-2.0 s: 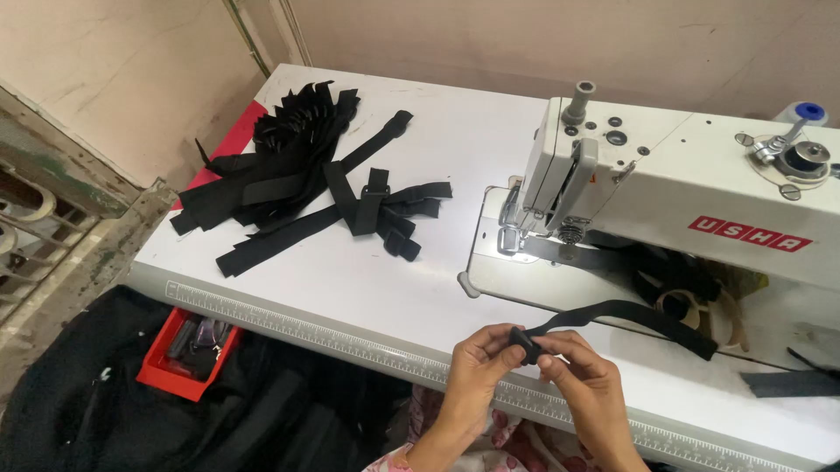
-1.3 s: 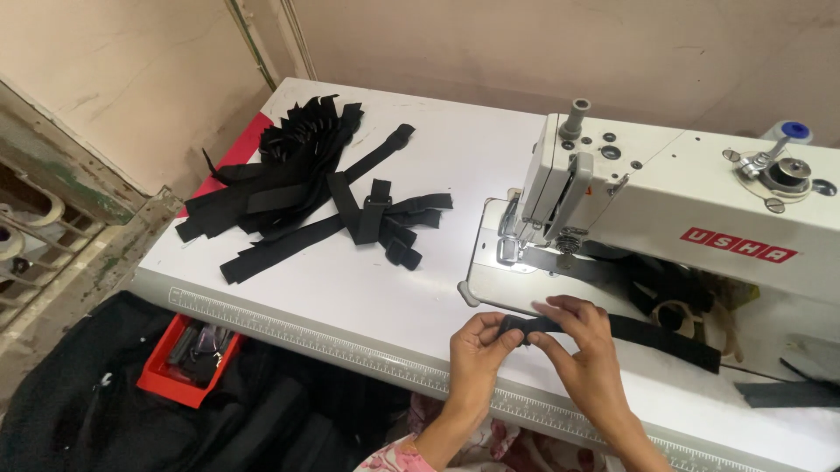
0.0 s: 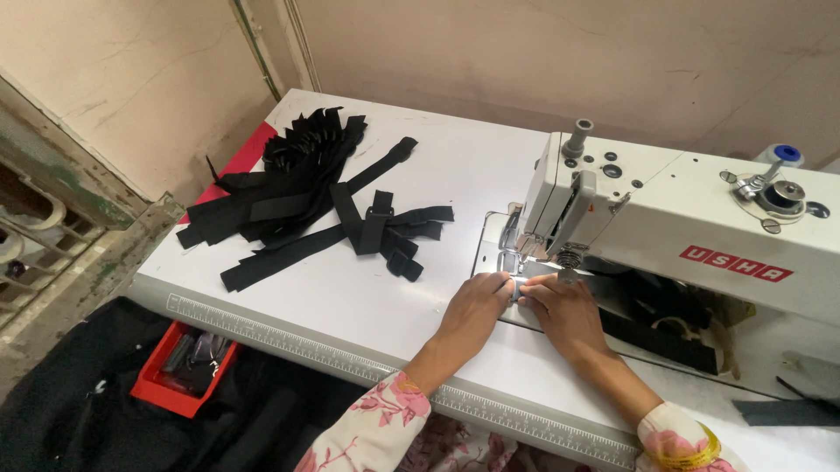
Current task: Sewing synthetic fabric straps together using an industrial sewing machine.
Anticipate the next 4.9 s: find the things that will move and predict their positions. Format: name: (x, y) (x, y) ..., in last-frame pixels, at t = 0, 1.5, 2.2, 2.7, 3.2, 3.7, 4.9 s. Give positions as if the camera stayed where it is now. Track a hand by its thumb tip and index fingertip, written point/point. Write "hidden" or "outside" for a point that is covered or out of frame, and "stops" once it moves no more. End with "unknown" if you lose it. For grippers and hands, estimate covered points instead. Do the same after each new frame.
black strap with buckle: (622, 329) (623, 326) (638, 335) stops
black strap with buckle: hidden (359, 246) (520, 340) (589, 372) (601, 332) (598, 332) (582, 360)
left hand: (502, 303)/(511, 287) (410, 279)/(399, 253) (516, 365)/(519, 324) (516, 341)/(513, 331) (525, 354)/(536, 338) (530, 358)/(539, 337) (530, 349)/(532, 334)
right hand: (526, 302)/(526, 292) (541, 315)/(535, 300) (527, 355)/(524, 334) (567, 355)/(574, 347) (552, 359)/(544, 352) (546, 368)/(539, 354) (550, 363)/(556, 356)

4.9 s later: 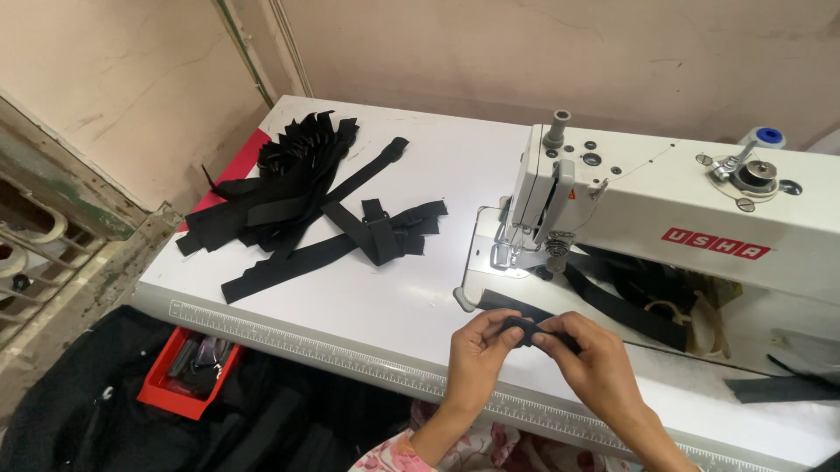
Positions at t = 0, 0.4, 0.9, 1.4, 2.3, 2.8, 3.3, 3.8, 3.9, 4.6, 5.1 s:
black strap with buckle: (567, 336) (566, 325) (573, 315) (595, 283) (606, 278) (603, 278) (599, 274) stops
black strap with buckle: (370, 248) (370, 248) (370, 248) (370, 248) (370, 248) (370, 248) (348, 244) (373, 250) (402, 279) (531, 417) (574, 418)
left hand: (520, 329)/(521, 315) (503, 290)/(501, 270) (506, 289)/(509, 280) (510, 290)/(512, 279) (495, 287)/(507, 275) (498, 274)/(506, 263) (429, 244)/(414, 219) (362, 220)/(372, 210) (401, 243)/(415, 238) (511, 322)/(526, 311) (521, 354)/(522, 342)
right hand: (538, 341)/(544, 335) (518, 286)/(526, 283) (524, 280)/(539, 277) (543, 298)/(540, 285) (520, 289)/(521, 278) (513, 280)/(519, 267) (528, 289)/(529, 271) (522, 306)/(517, 285) (507, 316)/(502, 289) (541, 354)/(530, 332) (540, 356)/(526, 349)

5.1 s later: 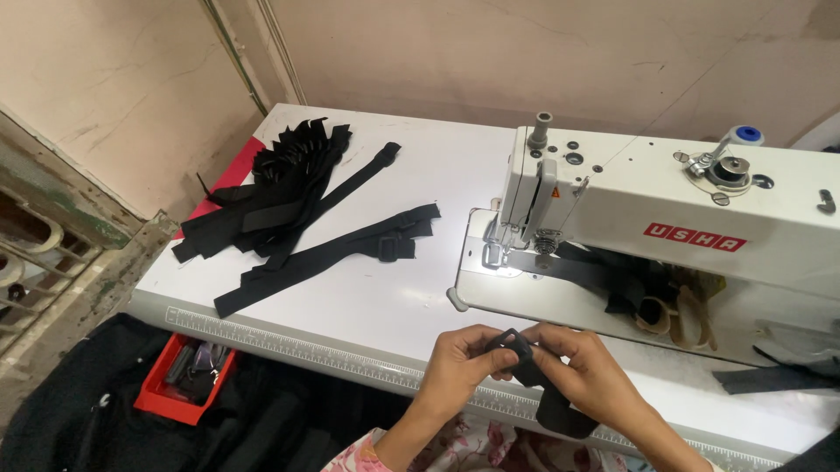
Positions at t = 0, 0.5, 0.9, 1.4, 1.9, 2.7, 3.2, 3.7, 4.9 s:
black strap with buckle: (556, 406) (573, 358) (564, 328) (575, 332) (570, 317) (588, 329) (591, 330) (594, 333) (604, 339)
left hand: (513, 353)/(515, 341) (475, 319)/(479, 332) (467, 318)/(478, 329) (480, 331)/(484, 330) (482, 329)/(490, 326) (497, 343)/(501, 339) (504, 355)/(508, 347) (507, 358)/(511, 347) (506, 357)/(500, 349)
right hand: (532, 354)/(519, 348) (569, 369)/(582, 358) (554, 335)/(555, 305) (501, 340)/(497, 327) (517, 339)/(514, 329) (538, 339)/(534, 336) (539, 346)/(534, 340) (531, 363)/(521, 355) (529, 352)/(526, 346)

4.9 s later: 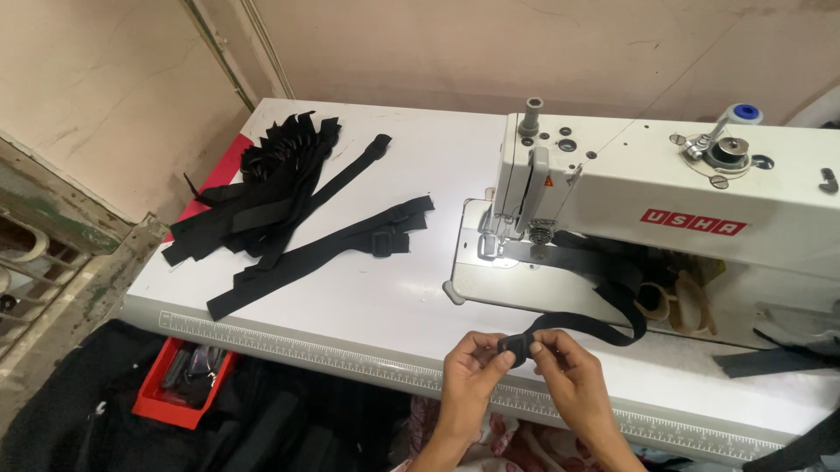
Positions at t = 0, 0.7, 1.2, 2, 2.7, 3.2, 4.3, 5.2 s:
black strap with buckle: (609, 334) (620, 335) (599, 283) (597, 271) (598, 270) (602, 270) (592, 276) hidden
black strap with buckle: (312, 261) (312, 261) (312, 261) (312, 261) (312, 261) (312, 261) (500, 319) (601, 344)
left hand: (510, 355)/(504, 347) (504, 337)/(500, 329) (487, 274)/(485, 253) (485, 287)/(495, 270) (487, 266)/(494, 252) (446, 254)/(449, 234) (498, 331)/(499, 307) (504, 345)/(504, 322)
right hand: (534, 348)/(530, 342) (529, 336)/(531, 321) (504, 267)/(508, 266) (510, 285)/(506, 275) (504, 266)/(512, 258) (521, 281)/(521, 264) (519, 336)/(510, 318) (535, 350)/(524, 345)

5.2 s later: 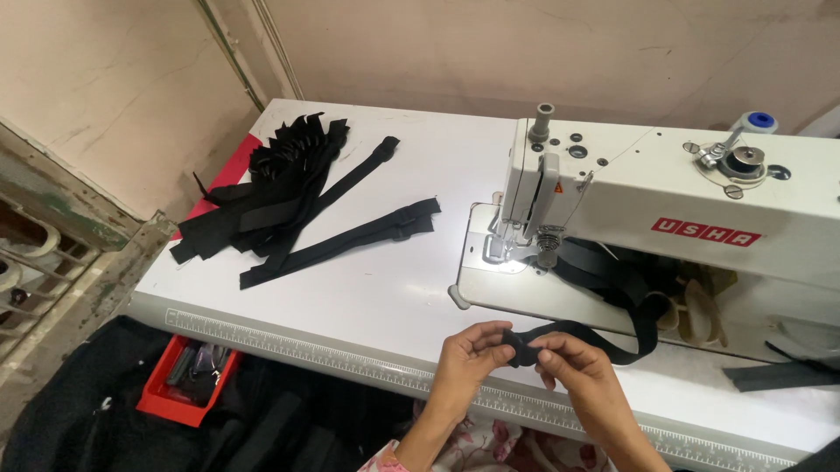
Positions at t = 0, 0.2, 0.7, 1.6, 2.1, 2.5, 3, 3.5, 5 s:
black strap with buckle: (612, 351) (611, 351) (593, 326) (576, 312) (599, 299) (604, 283) (604, 282) (605, 281) hidden
black strap with buckle: (341, 244) (341, 244) (341, 244) (341, 244) (341, 244) (341, 244) (341, 244) (341, 244) (512, 363)
left hand: (512, 349)/(512, 326) (516, 354)/(517, 335) (518, 357)/(516, 336) (515, 353)/(505, 344) (500, 280)/(502, 262) (499, 284)/(505, 271) (499, 280)/(504, 267) (499, 270)/(503, 257) (518, 373)/(525, 372)
right hand: (542, 355)/(531, 350) (545, 351)/(538, 343) (540, 364)/(531, 347) (530, 349)/(531, 333) (514, 272)/(521, 267) (516, 290)/(512, 275) (515, 282)/(515, 273) (511, 274)/(519, 266) (528, 373)/(515, 324)

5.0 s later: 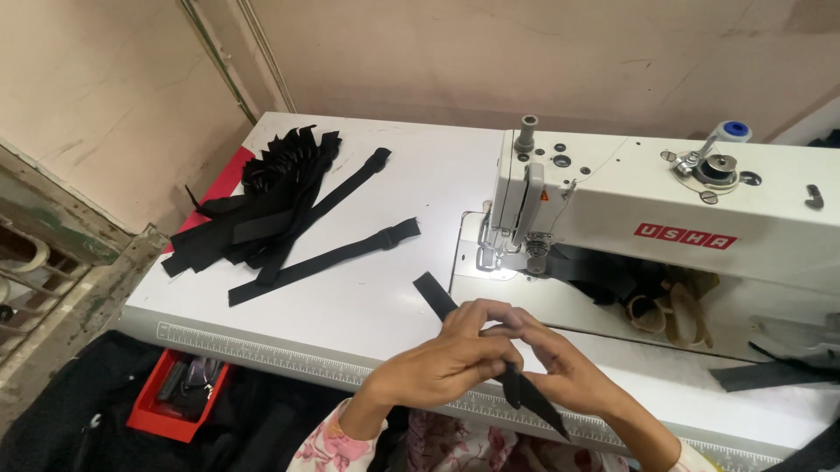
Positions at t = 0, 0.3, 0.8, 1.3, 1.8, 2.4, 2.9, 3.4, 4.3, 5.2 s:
black strap with buckle: (499, 361) (512, 344) (527, 360) (524, 361) (522, 355) (589, 327) (614, 325) (614, 316) (599, 315) (601, 306)
left hand: (504, 369)/(511, 368) (506, 342)/(521, 322) (496, 341)/(496, 339) (496, 349)/(497, 347) (506, 358)/(504, 349) (495, 338)/(498, 338) (506, 348)/(516, 340) (514, 351)/(522, 336) (510, 351)/(504, 343) (484, 292)/(493, 280)
right hand: (516, 372)/(503, 324) (507, 352)/(501, 350) (512, 354)/(501, 344) (529, 363)/(507, 357) (517, 356)/(510, 348) (604, 330)/(609, 316) (534, 355)/(527, 347) (533, 364)/(525, 349) (530, 350)/(525, 345) (508, 278)/(508, 277)

